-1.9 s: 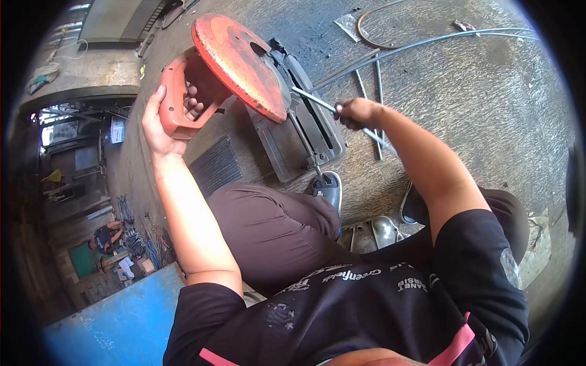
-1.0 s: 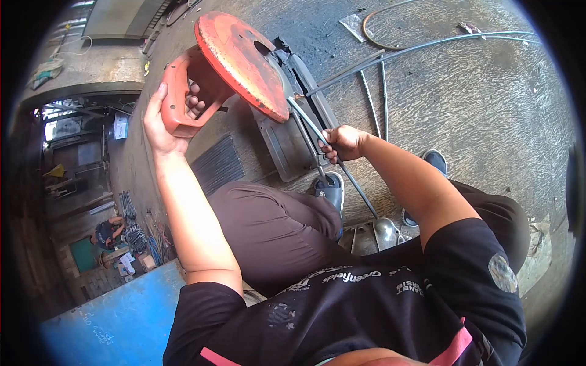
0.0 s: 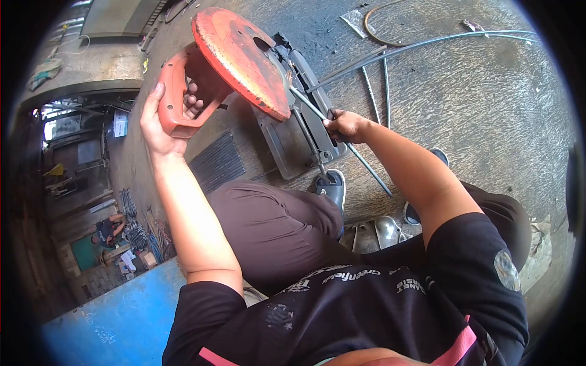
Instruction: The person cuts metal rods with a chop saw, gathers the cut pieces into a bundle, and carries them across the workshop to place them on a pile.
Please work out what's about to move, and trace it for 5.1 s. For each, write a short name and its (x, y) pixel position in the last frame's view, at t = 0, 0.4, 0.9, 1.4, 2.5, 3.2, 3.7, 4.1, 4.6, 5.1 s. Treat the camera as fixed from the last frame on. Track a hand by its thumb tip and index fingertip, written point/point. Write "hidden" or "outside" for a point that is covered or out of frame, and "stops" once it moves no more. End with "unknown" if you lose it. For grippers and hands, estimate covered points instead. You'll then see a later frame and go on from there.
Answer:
short steel rod: (342, 136) (342, 135) (343, 138) (336, 143) (339, 136) (337, 136) (331, 141) (330, 141) (332, 139) (347, 84)
right hand: (321, 122)/(325, 125) (319, 125)/(328, 125) (321, 123)/(326, 126) (321, 124)/(319, 135) (319, 123)/(325, 126) (315, 126)/(324, 124) (316, 123)/(318, 132) (316, 122)/(313, 132) (317, 118)/(315, 126) (321, 74)/(328, 82)

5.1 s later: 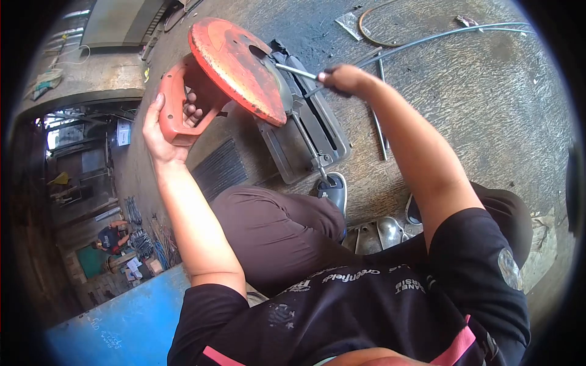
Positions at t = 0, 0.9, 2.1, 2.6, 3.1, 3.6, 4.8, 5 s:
short steel rod: (342, 87) (359, 56) (360, 53) (382, 34) (137, 184) (170, 188) (203, 187) (61, 219)
red chop saw: (258, 98) (257, 99) (257, 99) (247, 97) (144, 239) stops
left hand: (158, 96)/(182, 85) (156, 98)/(181, 86) (158, 97)/(181, 86) (154, 97)/(172, 87) (99, 191)/(103, 151) (104, 208)/(113, 177) (88, 230)/(74, 169) (86, 217)/(78, 163)
right hand: (316, 79)/(324, 86) (318, 76)/(322, 68) (317, 76)/(322, 68) (331, 33)/(342, 29) (123, 146)/(139, 163) (224, 199)/(234, 177) (235, 224)/(232, 207) (61, 225)/(56, 190)

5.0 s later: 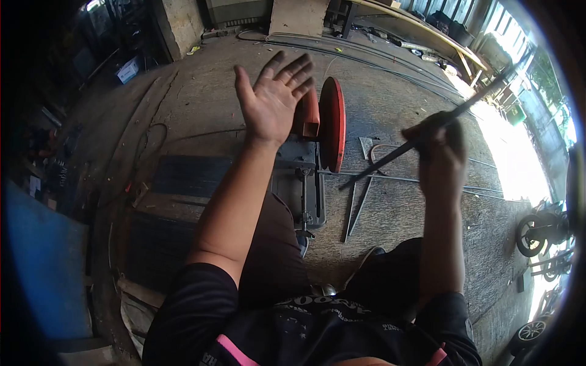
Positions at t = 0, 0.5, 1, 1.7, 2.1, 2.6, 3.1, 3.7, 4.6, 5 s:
short steel rod: (430, 130) (379, 103) (393, 155) (349, 205) (338, 195) (347, 140) (335, 133) (320, 131) (195, 133) (127, 144)
left hand: (232, 69)/(292, 53) (223, 72)/(283, 45) (185, 88)/(209, 69) (203, 81)/(222, 68) (208, 78)/(222, 67) (224, 81)/(274, 58) (221, 79)/(291, 49) (205, 82)/(270, 39) (148, 109)/(158, 109) (104, 127)/(109, 129)
right hand: (429, 129)/(426, 121) (418, 120)/(409, 113) (409, 164)/(411, 159) (352, 202)/(351, 205) (355, 200)/(349, 199) (371, 160)/(362, 159) (372, 159)/(360, 157) (359, 160)/(348, 162) (251, 157)/(246, 160) (197, 162)/(198, 151)

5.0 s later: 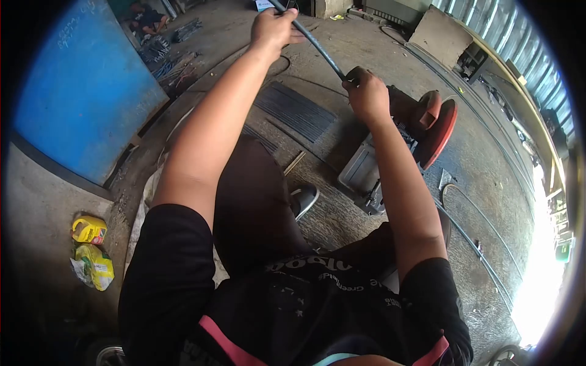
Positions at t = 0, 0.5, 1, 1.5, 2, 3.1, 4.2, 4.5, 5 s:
short steel rod: (304, 34) (302, 60) (308, 86) (302, 89) (303, 95) (309, 98) stops
short steel rod: (291, 138) (291, 138) (291, 138) (291, 138) (291, 138) (289, 133) (274, 119) (276, 120) (279, 122)
left hand: (294, 11)/(293, 17) (295, 47)/(284, 47) (305, 82)/(297, 83) (297, 85)/(289, 85) (299, 91)/(294, 88) (284, 121)/(276, 125) (263, 110)/(259, 112) (264, 109)/(259, 111) (284, 127)/(274, 119)
right hand: (345, 83)/(349, 77) (325, 86)/(328, 85) (331, 99)/(331, 99) (323, 98)/(322, 98) (324, 104)/(320, 103) (310, 152)/(314, 149) (290, 127)/(289, 126) (293, 131)/(295, 130) (320, 139)/(322, 140)

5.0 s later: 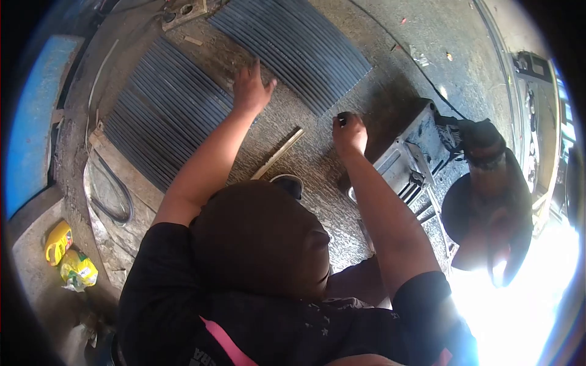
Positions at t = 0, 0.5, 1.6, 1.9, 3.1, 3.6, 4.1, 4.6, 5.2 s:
left hand: (272, 79)/(254, 60) (279, 95)/(272, 64) (279, 96)/(273, 67) (279, 96)/(273, 67) (307, 112)/(312, 86) (309, 110)/(312, 82) (317, 100)/(318, 73) unknown
right hand: (336, 119)/(339, 119) (321, 115)/(324, 112) (323, 108)/(328, 106) (324, 106)/(329, 105) (333, 101)/(336, 103) (338, 95)/(341, 97) (335, 94)/(339, 95) (341, 87)/(345, 88) (346, 81)/(350, 83)

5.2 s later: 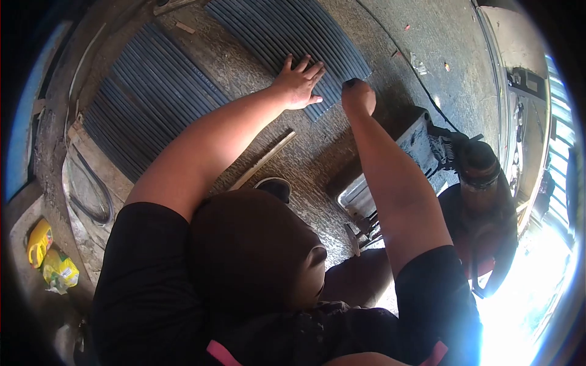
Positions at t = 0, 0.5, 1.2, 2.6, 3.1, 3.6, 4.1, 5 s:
right hand: (345, 85)/(348, 86) (342, 85)/(346, 86) (350, 78)/(354, 80) (357, 73)/(362, 74) (362, 70)/(366, 72) (356, 72)/(359, 74) (229, 115)/(238, 98) (229, 113)/(241, 101)

